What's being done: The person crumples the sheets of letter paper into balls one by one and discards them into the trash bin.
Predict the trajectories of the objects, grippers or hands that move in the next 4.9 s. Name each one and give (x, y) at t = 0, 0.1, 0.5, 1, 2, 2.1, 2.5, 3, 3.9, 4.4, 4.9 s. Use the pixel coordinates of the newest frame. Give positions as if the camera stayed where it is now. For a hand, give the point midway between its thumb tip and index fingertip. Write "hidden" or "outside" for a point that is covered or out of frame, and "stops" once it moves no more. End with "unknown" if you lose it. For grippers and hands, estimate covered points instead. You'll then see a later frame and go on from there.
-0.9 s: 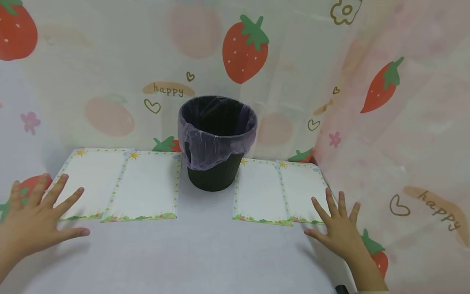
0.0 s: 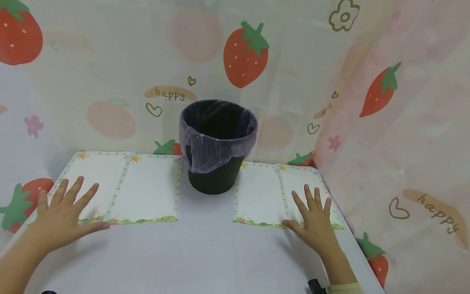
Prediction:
white letter paper with floral border: (148, 188) (148, 188) (148, 188) (148, 188) (148, 188) (148, 188) (150, 192) (148, 204) (142, 220) stops
left hand: (110, 199) (112, 199) (117, 197) (122, 198) (134, 195) (135, 197) (138, 204) (134, 217) (118, 233) stops
right hand: (281, 203) (279, 203) (266, 200) (243, 198) (192, 199) (189, 198) (179, 196) (174, 194) (173, 195) (172, 196) (172, 190)

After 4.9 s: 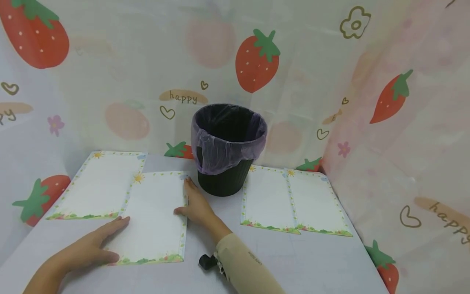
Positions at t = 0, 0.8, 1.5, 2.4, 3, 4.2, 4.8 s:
white letter paper with floral border: (153, 216) (152, 213) (143, 204) (197, 181) (219, 180) (219, 188) (222, 194)
left hand: (131, 231) (129, 226) (115, 205) (158, 180) (191, 178) (203, 191) (207, 196)
right hand: (182, 190) (181, 196) (180, 192) (230, 183) (243, 182) (224, 190) (216, 198)

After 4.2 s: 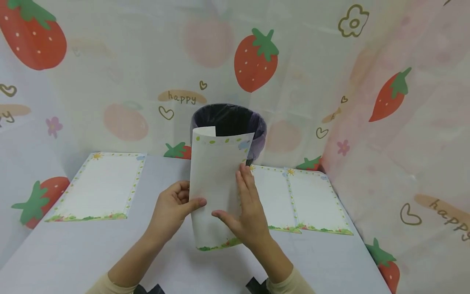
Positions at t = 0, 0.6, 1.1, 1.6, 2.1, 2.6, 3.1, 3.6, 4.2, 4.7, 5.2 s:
white letter paper with floral border: (219, 188) (222, 194) (220, 194) (220, 214) (213, 220) (221, 208) (216, 212) (214, 209) (223, 223) (224, 211) (212, 205)
left hand: (203, 191) (206, 196) (207, 193) (211, 198) (205, 197) (212, 197) (215, 201) (216, 201) (221, 214) (218, 203) (217, 200)
right hand: (224, 190) (216, 198) (213, 210) (217, 207) (215, 202) (226, 201) (218, 205) (217, 200) (224, 205) (235, 196) (218, 202)

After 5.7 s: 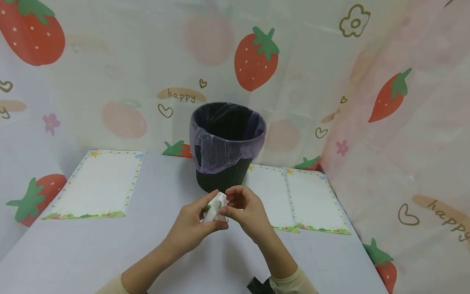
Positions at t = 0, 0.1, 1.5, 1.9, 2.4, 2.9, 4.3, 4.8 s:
left hand: (222, 203) (223, 205) (219, 210) (218, 214) (217, 200) (212, 208) (220, 203) (214, 197)
right hand: (220, 199) (220, 198) (216, 199) (215, 203) (226, 198) (229, 201) (215, 204) (212, 201)

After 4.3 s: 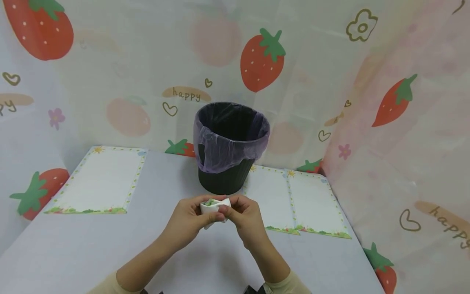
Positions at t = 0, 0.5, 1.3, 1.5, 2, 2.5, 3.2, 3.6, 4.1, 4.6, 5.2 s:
white letter paper with floral border: (214, 207) (213, 201) (220, 207) (219, 208) (220, 208) (206, 189) (231, 200) (224, 209) (221, 215) (209, 199) (217, 204)
left hand: (223, 203) (217, 197) (220, 203) (219, 206) (222, 205) (207, 187) (222, 200) (224, 207) (225, 214) (212, 198) (215, 200)
right hand: (218, 203) (215, 200) (214, 203) (214, 203) (217, 205) (215, 197) (224, 194) (221, 196) (218, 205) (215, 200) (214, 207)

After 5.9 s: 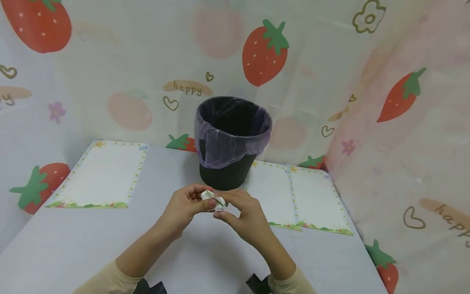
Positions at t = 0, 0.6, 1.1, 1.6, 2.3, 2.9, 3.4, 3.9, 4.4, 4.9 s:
white letter paper with floral border: (213, 201) (218, 205) (222, 204) (214, 205) (212, 200) (214, 199) (211, 198) (216, 197) (228, 191) (230, 190)
left hand: (215, 194) (217, 205) (223, 204) (214, 197) (211, 191) (216, 193) (212, 191) (215, 192) (209, 183) (199, 164)
right hand: (213, 200) (215, 205) (218, 201) (216, 199) (212, 198) (215, 198) (213, 197) (218, 193) (228, 186) (231, 184)

